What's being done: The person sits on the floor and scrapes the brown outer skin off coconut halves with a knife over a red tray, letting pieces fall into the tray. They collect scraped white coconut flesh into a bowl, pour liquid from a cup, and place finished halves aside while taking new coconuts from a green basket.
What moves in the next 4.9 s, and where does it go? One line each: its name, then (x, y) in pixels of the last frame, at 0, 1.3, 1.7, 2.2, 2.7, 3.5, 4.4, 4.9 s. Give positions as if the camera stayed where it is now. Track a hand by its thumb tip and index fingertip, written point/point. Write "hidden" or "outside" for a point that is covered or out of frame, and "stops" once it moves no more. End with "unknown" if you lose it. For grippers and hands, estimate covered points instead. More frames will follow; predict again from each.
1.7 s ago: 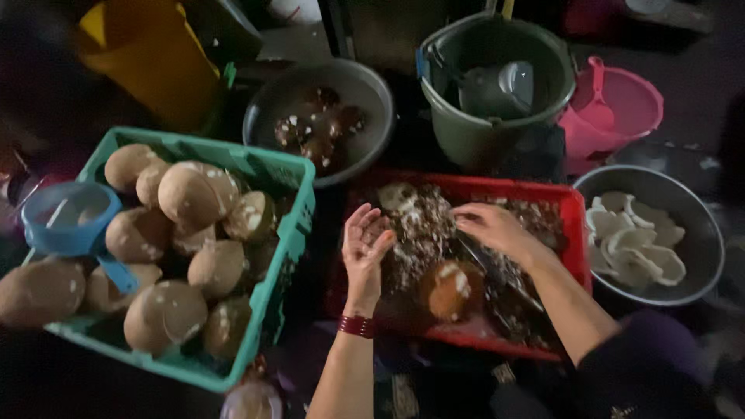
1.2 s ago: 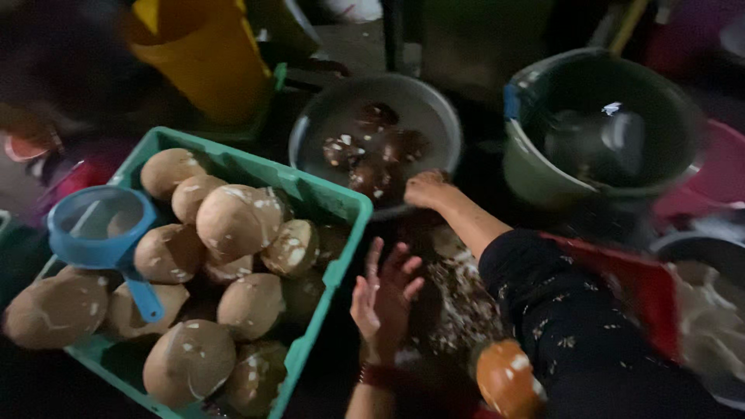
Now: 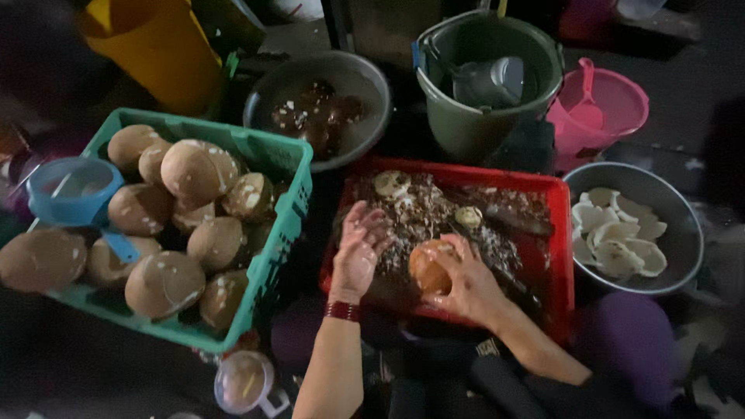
left hand: (359, 232)/(361, 203) (58, 372)/(24, 401) (174, 242)/(156, 227) (448, 301)/(425, 239) (449, 287)/(420, 235) (442, 299)/(408, 236) stops
right hand: (427, 301)/(423, 247) (436, 299)/(445, 230) (452, 298)/(464, 226) (475, 272)/(467, 232) (529, 247)/(525, 241) (443, 276)/(446, 262) (467, 241)/(468, 239) (450, 247)/(451, 243)

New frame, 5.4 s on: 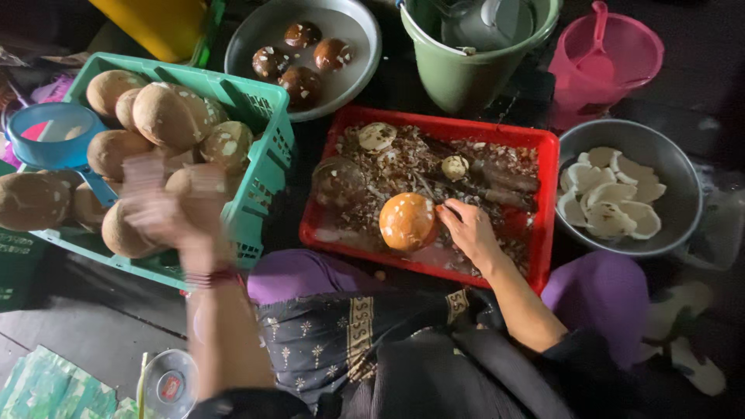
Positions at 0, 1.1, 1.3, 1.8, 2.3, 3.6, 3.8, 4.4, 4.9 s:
dark-handled scraping knife: (442, 205) (441, 204) (442, 207) (436, 213) (441, 207) (457, 219) (460, 193) (446, 185) (430, 198)
hairy brown husked coconut: hidden hidden hidden hidden (173, 113) (35, 194) (34, 202) (76, 200) (76, 200)
left hand: (192, 166)/(154, 181) (25, 216)/(9, 230) (29, 201)/(25, 221) (82, 179)/(46, 181) (118, 135)/(147, 98) (55, 168)/(31, 177) (63, 152)/(57, 165) (429, 254)/(400, 189) (434, 240)/(409, 197)
right hand: (440, 209)/(442, 209) (445, 212)/(443, 209) (442, 211)/(440, 208) (438, 217)/(435, 219) (440, 206)/(435, 206) (448, 225)/(446, 218) (463, 207)/(457, 200) (451, 197)/(438, 196) (429, 204)/(422, 203)

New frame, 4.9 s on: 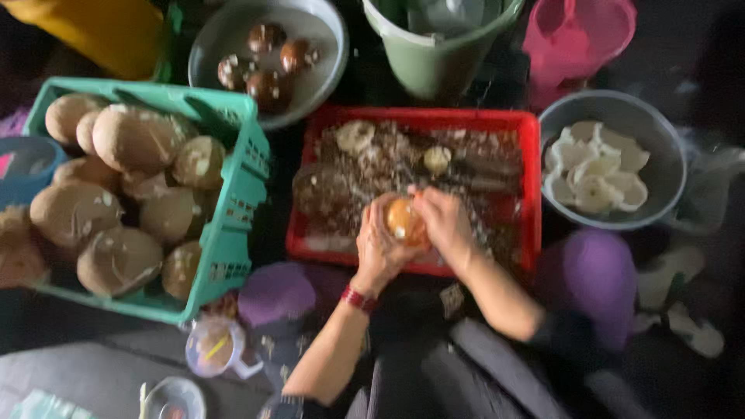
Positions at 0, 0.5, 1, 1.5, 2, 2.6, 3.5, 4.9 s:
orange-brown shelled coconut: (403, 221) (400, 223) (409, 219) (414, 223) (409, 219) (416, 221) (416, 211) (405, 209)
dark-handled scraping knife: (416, 194) (380, 221) (419, 174) (423, 188) (423, 193) (425, 179) (429, 177) (382, 216)
left hand: (424, 237)/(394, 196) (426, 225)/(399, 188) (429, 241)/(405, 193) (429, 250)/(409, 196) (428, 239)/(407, 192) (426, 245)/(413, 190) (424, 237)/(418, 182) (421, 218)/(402, 181)
right hand: (415, 201)/(409, 200) (420, 211)/(421, 203) (424, 194)/(418, 192) (427, 191)/(416, 195) (428, 200)/(423, 202) (430, 189)/(429, 181) (434, 188)/(423, 193) (409, 216)/(416, 199)

